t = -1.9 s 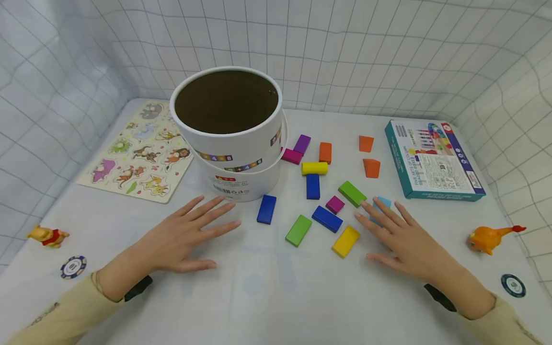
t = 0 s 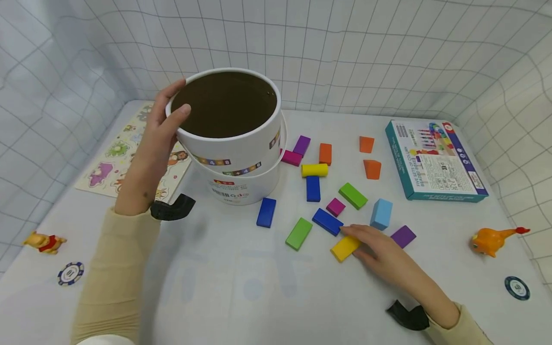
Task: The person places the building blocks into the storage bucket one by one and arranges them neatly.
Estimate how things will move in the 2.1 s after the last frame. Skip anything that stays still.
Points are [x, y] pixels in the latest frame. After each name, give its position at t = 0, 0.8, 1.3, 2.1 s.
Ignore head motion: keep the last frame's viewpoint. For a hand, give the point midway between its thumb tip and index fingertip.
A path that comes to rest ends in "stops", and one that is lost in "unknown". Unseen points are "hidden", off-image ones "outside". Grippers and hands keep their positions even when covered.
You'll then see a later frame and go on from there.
yellow rectangular block: [345, 248] [342, 247] [289, 162] [216, 132]
left hand: [176, 95] [167, 104] [173, 106] [171, 107]
right hand: [337, 242] [339, 244] [289, 166] [217, 128]

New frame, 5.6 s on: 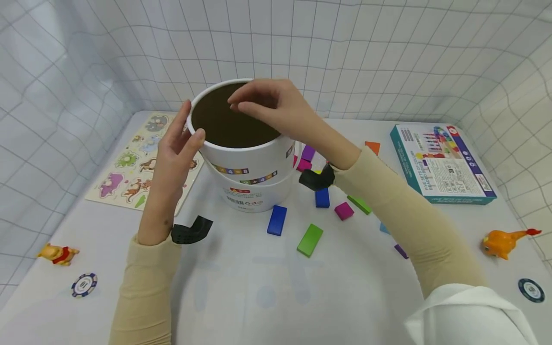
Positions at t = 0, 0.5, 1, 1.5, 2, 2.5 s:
green rectangular block: [310, 240] [310, 240] [309, 241] [310, 240] [301, 199] [242, 107]
right hand: [228, 109] [299, 198] [298, 240] [301, 241] [292, 195] [235, 101]

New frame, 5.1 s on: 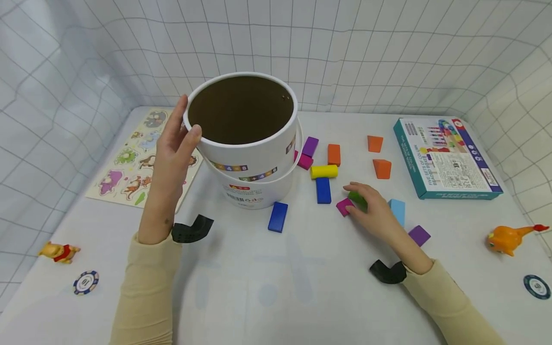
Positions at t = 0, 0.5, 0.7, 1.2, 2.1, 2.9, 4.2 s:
green rectangular block: [358, 199] [357, 201] [357, 202] [352, 208] [353, 210] [352, 191] [236, 123]
right hand: [336, 198] [340, 198] [339, 200] [329, 209] [334, 208] [335, 188] [222, 124]

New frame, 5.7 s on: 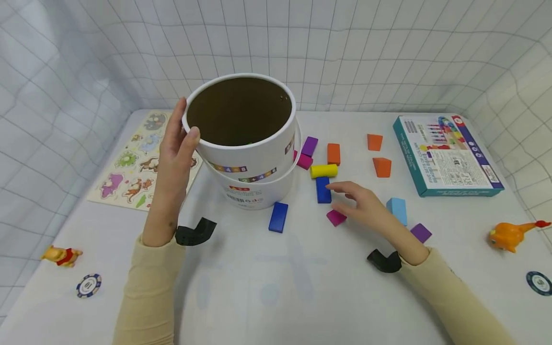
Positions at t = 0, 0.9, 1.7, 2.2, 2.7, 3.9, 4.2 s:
dark blue rectangular block: [323, 190] [321, 191] [315, 193] [321, 176] [309, 141] [255, 118] [248, 121]
right hand: [321, 198] [306, 192] [302, 192] [308, 176] [299, 142] [239, 121] [234, 124]

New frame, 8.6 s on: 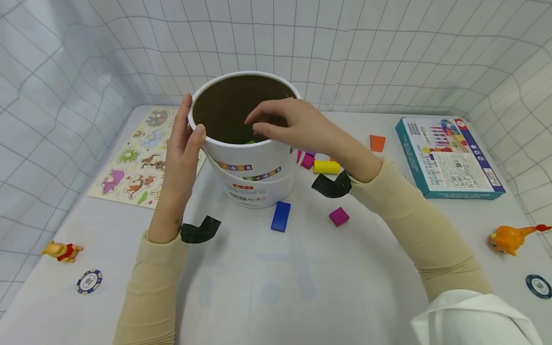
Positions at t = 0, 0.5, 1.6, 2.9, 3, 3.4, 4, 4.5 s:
purple rectangular block: [411, 244] [411, 244] [393, 237] [345, 181] [335, 166] [284, 121] [263, 110] [247, 109]
right hand: [244, 128] [339, 181] [375, 236] [330, 183] [321, 169] [263, 124] [242, 114] [226, 112]

